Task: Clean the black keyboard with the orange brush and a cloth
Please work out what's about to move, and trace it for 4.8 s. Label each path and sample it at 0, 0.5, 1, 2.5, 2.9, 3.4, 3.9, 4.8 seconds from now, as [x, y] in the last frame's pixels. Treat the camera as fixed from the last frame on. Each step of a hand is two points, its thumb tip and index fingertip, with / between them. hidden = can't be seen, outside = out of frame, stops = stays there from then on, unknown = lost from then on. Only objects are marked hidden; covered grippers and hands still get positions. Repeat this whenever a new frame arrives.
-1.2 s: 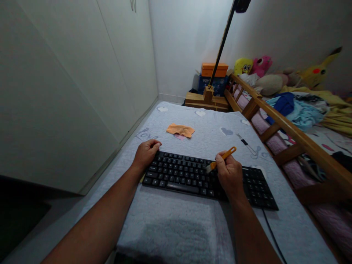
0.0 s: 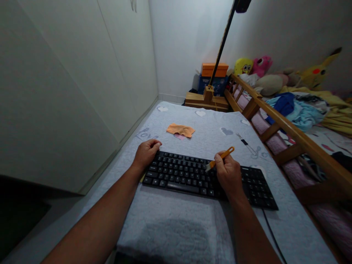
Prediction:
orange brush: [220, 159] [221, 158] [226, 159] [231, 156] [229, 160] [233, 159] [240, 157] [247, 162]
right hand: [217, 155]/[214, 159] [218, 154]/[214, 158] [224, 153]/[220, 158] [227, 152]/[224, 157] [226, 155]/[223, 160] [229, 156]/[225, 160] [235, 153]/[231, 157] [243, 157]/[239, 162]

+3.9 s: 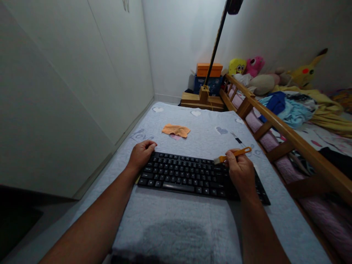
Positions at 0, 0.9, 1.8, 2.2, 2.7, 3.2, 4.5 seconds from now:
orange brush: [233, 155] [240, 160] [236, 161] [227, 167] [236, 165] [224, 166] [224, 167]
right hand: [228, 151]/[225, 155] [236, 155]/[232, 159] [232, 158]/[228, 163] [222, 166]/[219, 169] [229, 163]/[227, 167] [219, 165]/[216, 167] [218, 165]/[215, 169]

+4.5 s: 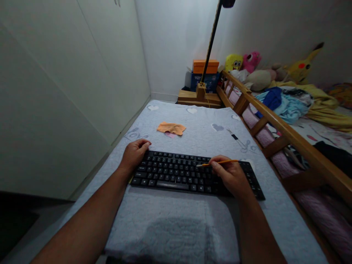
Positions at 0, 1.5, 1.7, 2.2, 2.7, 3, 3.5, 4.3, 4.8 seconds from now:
orange brush: [218, 164] [222, 163] [218, 163] [210, 163] [214, 162] [208, 162] [204, 163] [201, 163] [213, 162]
right hand: [212, 162]/[209, 166] [217, 162]/[215, 166] [213, 162]/[211, 166] [205, 162]/[203, 166] [209, 161]/[207, 165] [203, 163]/[201, 167] [199, 163]/[196, 166] [196, 162]/[193, 164] [209, 161]/[206, 163]

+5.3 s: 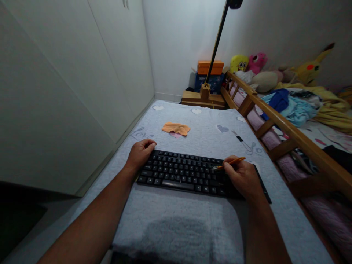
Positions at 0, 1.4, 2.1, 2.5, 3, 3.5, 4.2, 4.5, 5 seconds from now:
orange brush: [229, 164] [224, 164] [213, 163] [211, 164] [206, 167] [212, 167] [227, 164] [209, 168] [220, 168]
left hand: [156, 144]/[157, 146] [157, 144]/[158, 145] [162, 148]/[164, 149] [161, 148]/[163, 149] [156, 145]/[157, 145] stops
right hand: [226, 163]/[222, 166] [219, 162]/[217, 166] [209, 163]/[205, 163] [206, 164]/[203, 166] [200, 167]/[197, 168] [208, 166]/[205, 169] [221, 164]/[218, 168] [204, 169]/[201, 170] [216, 167]/[213, 171]

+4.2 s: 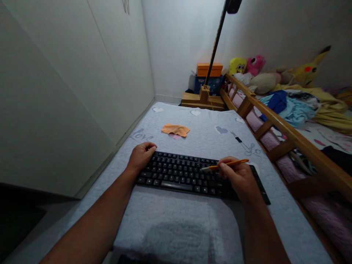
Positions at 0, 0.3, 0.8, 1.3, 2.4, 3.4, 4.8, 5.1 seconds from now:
orange brush: [225, 165] [208, 169] [218, 168] [226, 168] [233, 175] [239, 176] [231, 177] [224, 173]
right hand: [219, 165]/[216, 168] [202, 170]/[199, 171] [214, 168]/[211, 171] [223, 167]/[220, 172] [230, 176]/[225, 178] [234, 177]/[230, 178] [226, 177]/[222, 180] [219, 173]/[215, 173]

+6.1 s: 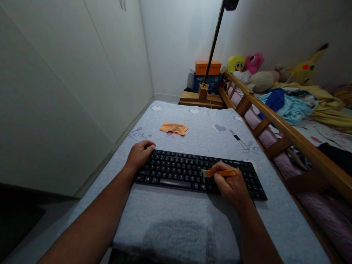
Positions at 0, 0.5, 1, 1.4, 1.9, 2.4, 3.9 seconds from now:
orange brush: [219, 173] [220, 169] [212, 172] [213, 174] [213, 175] [218, 175] [212, 176]
right hand: [217, 174]/[212, 177] [216, 170]/[212, 170] [209, 173]/[204, 174] [210, 174]/[206, 177] [212, 175]/[208, 179] [214, 177]/[210, 181] [209, 179]/[206, 181]

